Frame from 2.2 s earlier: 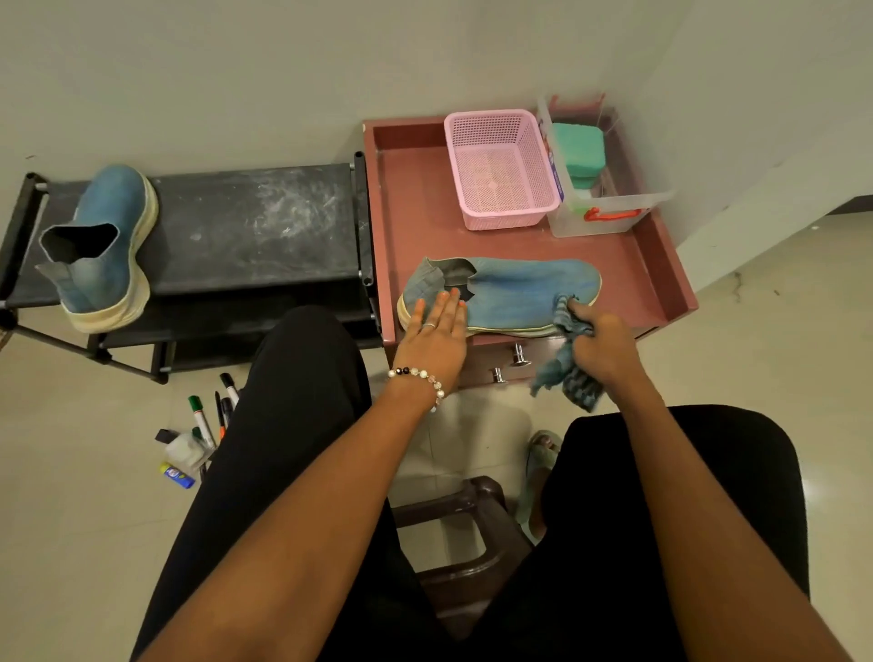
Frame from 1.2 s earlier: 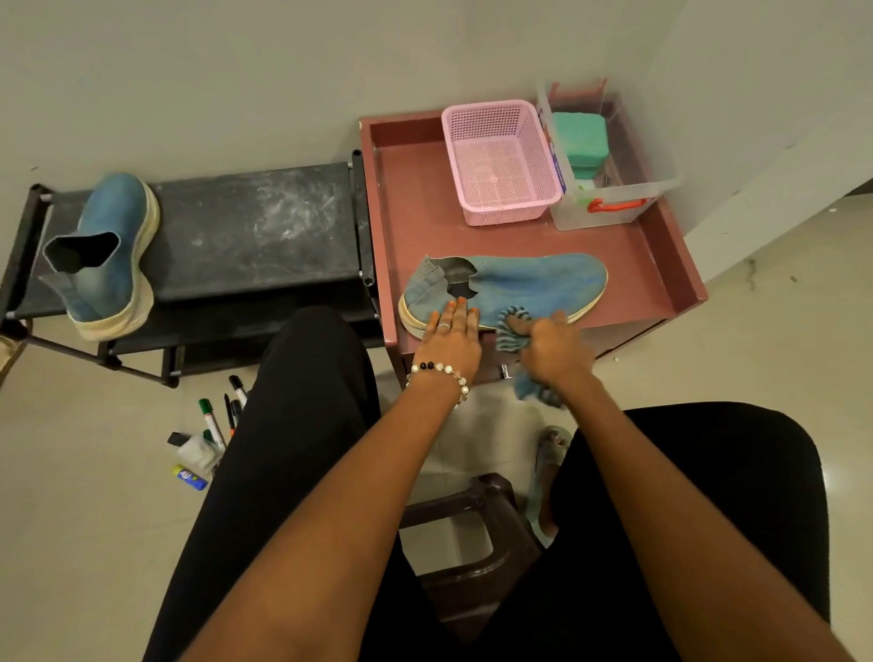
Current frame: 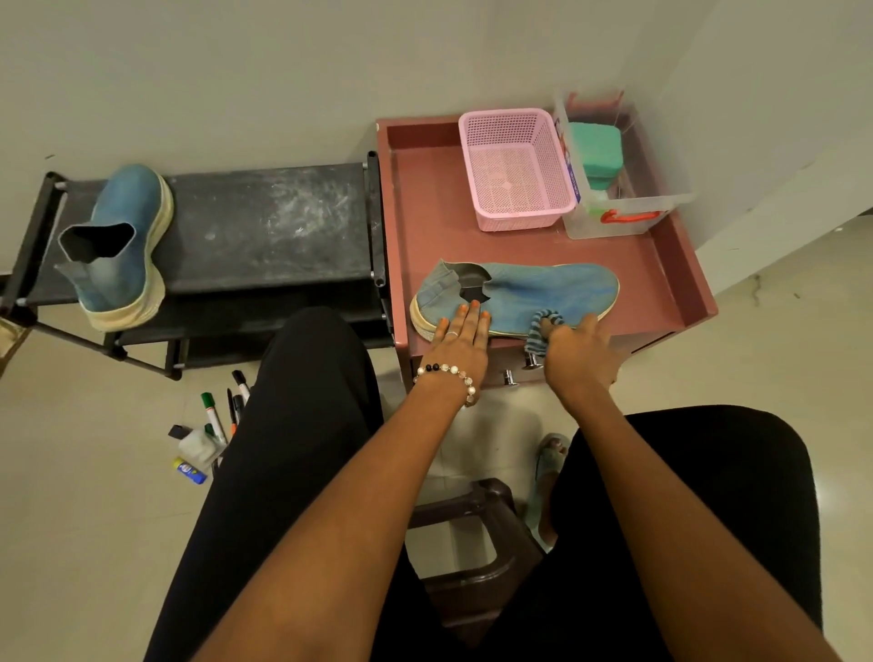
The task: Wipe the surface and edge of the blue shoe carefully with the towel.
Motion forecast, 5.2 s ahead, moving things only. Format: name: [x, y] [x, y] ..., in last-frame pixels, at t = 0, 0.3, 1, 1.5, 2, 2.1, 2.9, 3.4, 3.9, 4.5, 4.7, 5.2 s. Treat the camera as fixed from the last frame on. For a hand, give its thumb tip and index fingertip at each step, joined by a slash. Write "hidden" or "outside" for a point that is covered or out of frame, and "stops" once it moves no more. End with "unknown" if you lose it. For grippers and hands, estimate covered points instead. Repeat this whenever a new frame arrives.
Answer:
blue checkered towel: [544, 334] [533, 371] [523, 360] [533, 355] [581, 360] [537, 333] [538, 324] [484, 311] [477, 335] [523, 348] [516, 313] [498, 314]
left hand: [460, 374]/[480, 304] [463, 378]/[480, 307] [492, 341]/[496, 341] [491, 328]/[478, 317] [445, 302]/[459, 289] [450, 312]/[466, 280] [448, 332]/[464, 289] [446, 333]/[463, 292] [448, 339]/[463, 292] [440, 342]/[463, 291] [440, 340]/[462, 291] [445, 334]/[462, 291]
right hand: [557, 340]/[554, 333] [532, 358]/[511, 324] [515, 345]/[522, 318] [549, 330]/[540, 328] [550, 324]/[567, 322] [509, 334]/[523, 315] [524, 339]/[522, 323] [481, 342]/[482, 330] [480, 347]/[475, 330] [529, 346]/[509, 332] [514, 339]/[518, 328] [488, 336]/[490, 328]

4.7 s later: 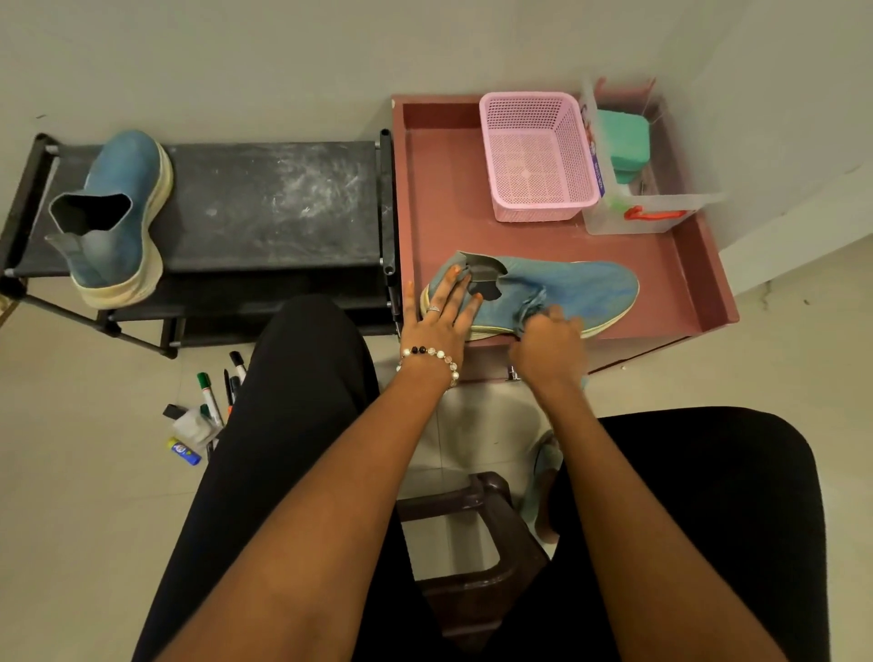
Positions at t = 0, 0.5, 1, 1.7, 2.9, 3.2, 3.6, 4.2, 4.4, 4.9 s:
blue checkered towel: [532, 311] [514, 311] [489, 306] [577, 318] [549, 323] [599, 322] [536, 335] [535, 352] [591, 322] [518, 337]
right hand: [529, 339]/[533, 326] [502, 333]/[504, 325] [488, 336]/[491, 322] [588, 356]/[583, 332] [562, 361]/[552, 333] [591, 351]/[597, 321] [548, 357]/[530, 334] [548, 353]/[542, 334] [617, 350]/[600, 326] [525, 343]/[520, 328]

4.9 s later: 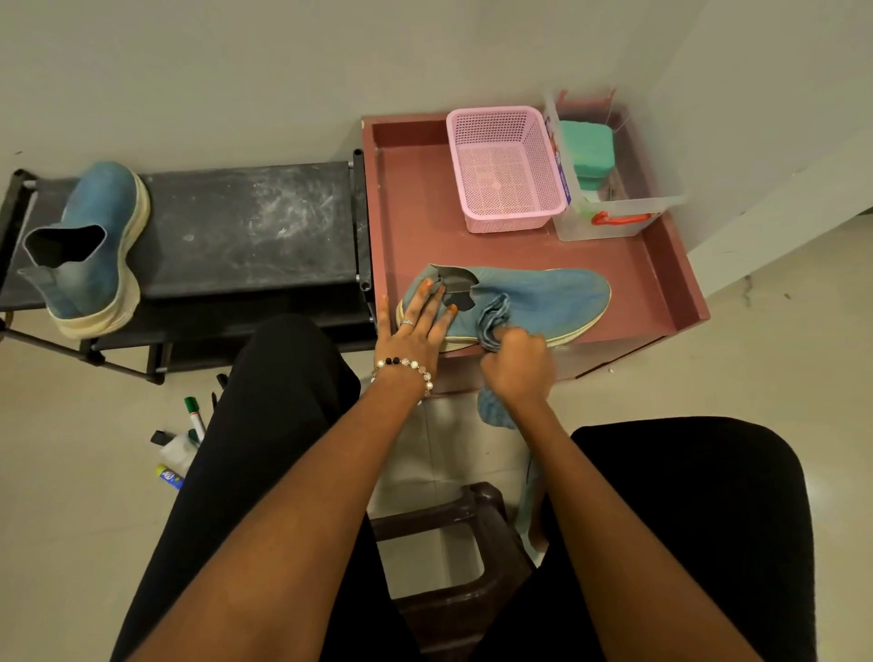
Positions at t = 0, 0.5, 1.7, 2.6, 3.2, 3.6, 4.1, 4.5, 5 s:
blue checkered towel: [492, 345] [575, 318] [491, 313] [487, 317] [491, 318] [561, 322] [537, 352] [595, 301] [504, 351]
left hand: [425, 342]/[453, 296] [422, 356]/[452, 296] [427, 354]/[452, 295] [422, 359]/[450, 297] [419, 371]/[448, 298] [425, 386]/[447, 300] [426, 396]/[447, 301] [423, 383]/[446, 300] [424, 379]/[449, 300]
right hand: [499, 352]/[495, 337] [565, 356]/[576, 327] [475, 335]/[480, 333] [479, 342]/[480, 334] [483, 346]/[485, 342] [575, 350]/[567, 336] [545, 349]/[527, 332] [610, 332]/[606, 323] [514, 358]/[492, 336]

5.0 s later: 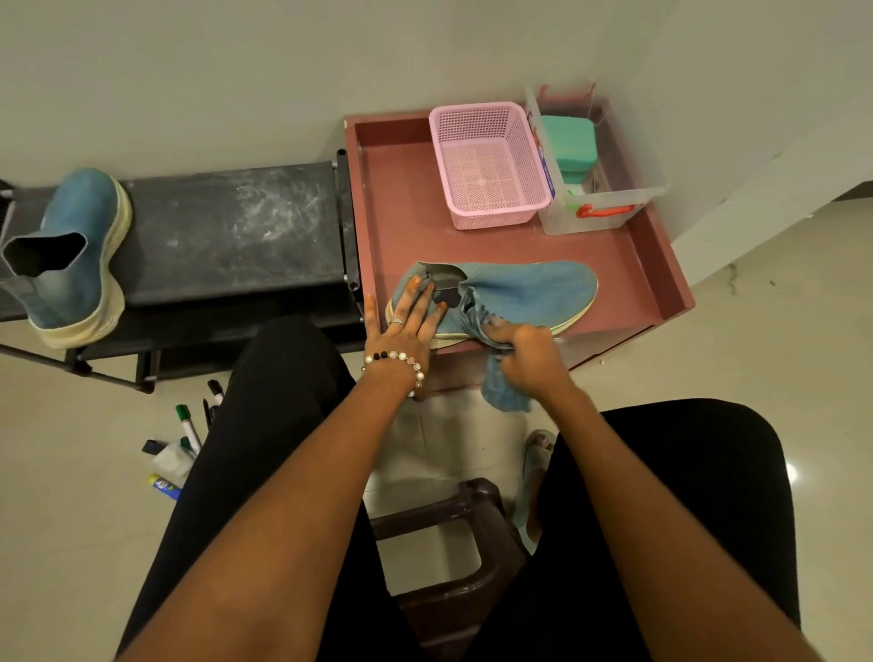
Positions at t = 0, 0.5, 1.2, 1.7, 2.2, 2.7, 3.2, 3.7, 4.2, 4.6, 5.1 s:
blue checkered towel: [492, 345] [560, 303] [538, 334] [472, 319] [529, 316] [523, 314] [520, 316] [480, 320] [484, 323] [519, 317] [547, 315]
left hand: [414, 377]/[437, 297] [417, 369]/[436, 296] [419, 380]/[436, 297] [410, 381]/[435, 297] [417, 380]/[436, 297] [429, 400]/[435, 296] [432, 402]/[435, 296] [431, 403]/[434, 298] [434, 405]/[435, 296] [430, 396]/[435, 296] [436, 403]/[434, 296]
right hand: [503, 352]/[480, 331] [583, 333]/[577, 313] [545, 349]/[540, 323] [474, 343]/[473, 333] [527, 339]/[526, 336] [548, 331]/[535, 321] [545, 330]/[537, 321] [499, 339]/[490, 318] [504, 349]/[480, 323] [508, 338]/[506, 333] [571, 331]/[557, 317]

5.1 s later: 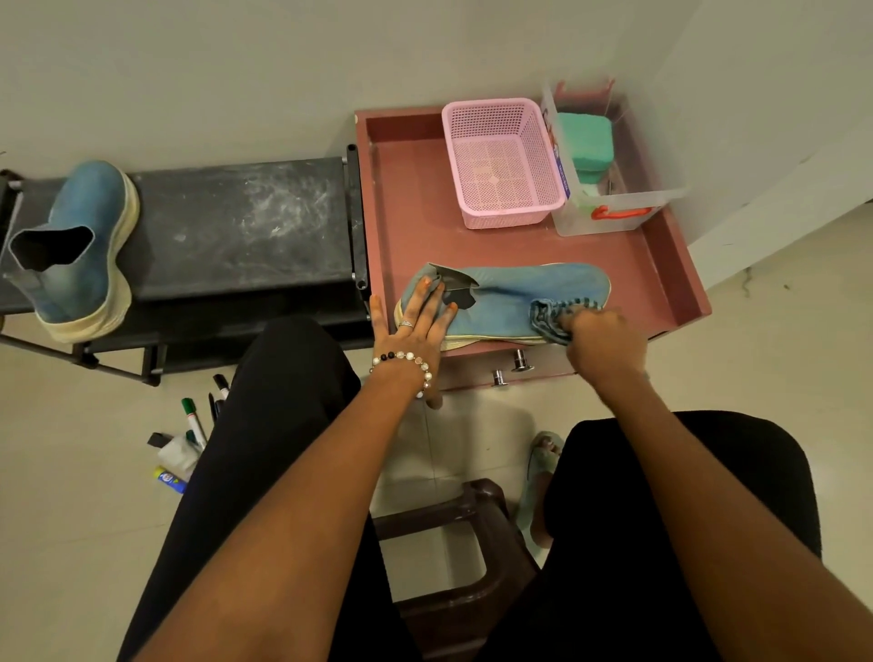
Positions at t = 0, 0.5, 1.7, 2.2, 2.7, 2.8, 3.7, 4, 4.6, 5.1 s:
blue checkered towel: [559, 319] [539, 353] [552, 321] [541, 320] [588, 299] [559, 313] [500, 316] [535, 344] [488, 338] [555, 339]
left hand: [444, 406]/[445, 297] [445, 406]/[446, 298] [444, 407]/[446, 297] [445, 406]/[446, 297] [444, 406]/[446, 297] [441, 404]/[445, 297] [440, 402]/[445, 298] [442, 407]/[446, 297] [434, 387]/[447, 296] [432, 344]/[439, 310]
right hand: [584, 336]/[569, 321] [544, 350]/[524, 327] [564, 339]/[551, 321] [550, 336]/[546, 326] [588, 326]/[584, 315] [552, 335]/[552, 333] [503, 336]/[504, 327] [544, 348]/[517, 324] [503, 342]/[486, 327] [568, 329]/[549, 303]

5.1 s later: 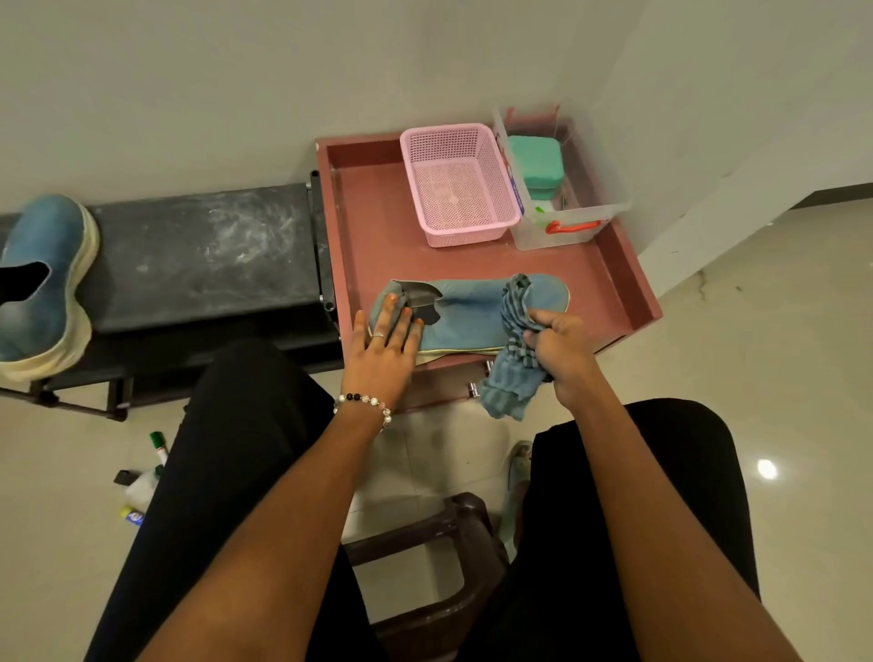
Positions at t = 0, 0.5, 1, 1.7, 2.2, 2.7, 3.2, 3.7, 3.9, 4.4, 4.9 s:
blue slip-on shoe: [471, 314] [471, 315] [470, 321] [464, 287] [454, 282] [452, 280] [449, 281] [448, 292] [448, 280] [449, 289] [445, 290]
blue checkered towel: [516, 349] [514, 358] [503, 360] [419, 318] [415, 310] [421, 312] [421, 307] [449, 289] [420, 309] [512, 256] [481, 259]
left hand: [400, 361]/[405, 327] [399, 350]/[401, 337] [400, 364]/[403, 360] [408, 353]/[406, 296] [407, 354]/[401, 310] [407, 358]/[393, 298] [406, 357]/[364, 281] [411, 362]/[366, 282] [398, 356]/[393, 292] stops
right hand: [527, 338]/[507, 315] [529, 348]/[506, 321] [518, 349]/[491, 324] [437, 385]/[409, 337] [419, 365]/[401, 318] [412, 358]/[403, 317] [415, 353]/[408, 311] [467, 305]/[454, 272] [400, 362]/[396, 321] [518, 294]/[518, 259] [506, 291]/[495, 265]

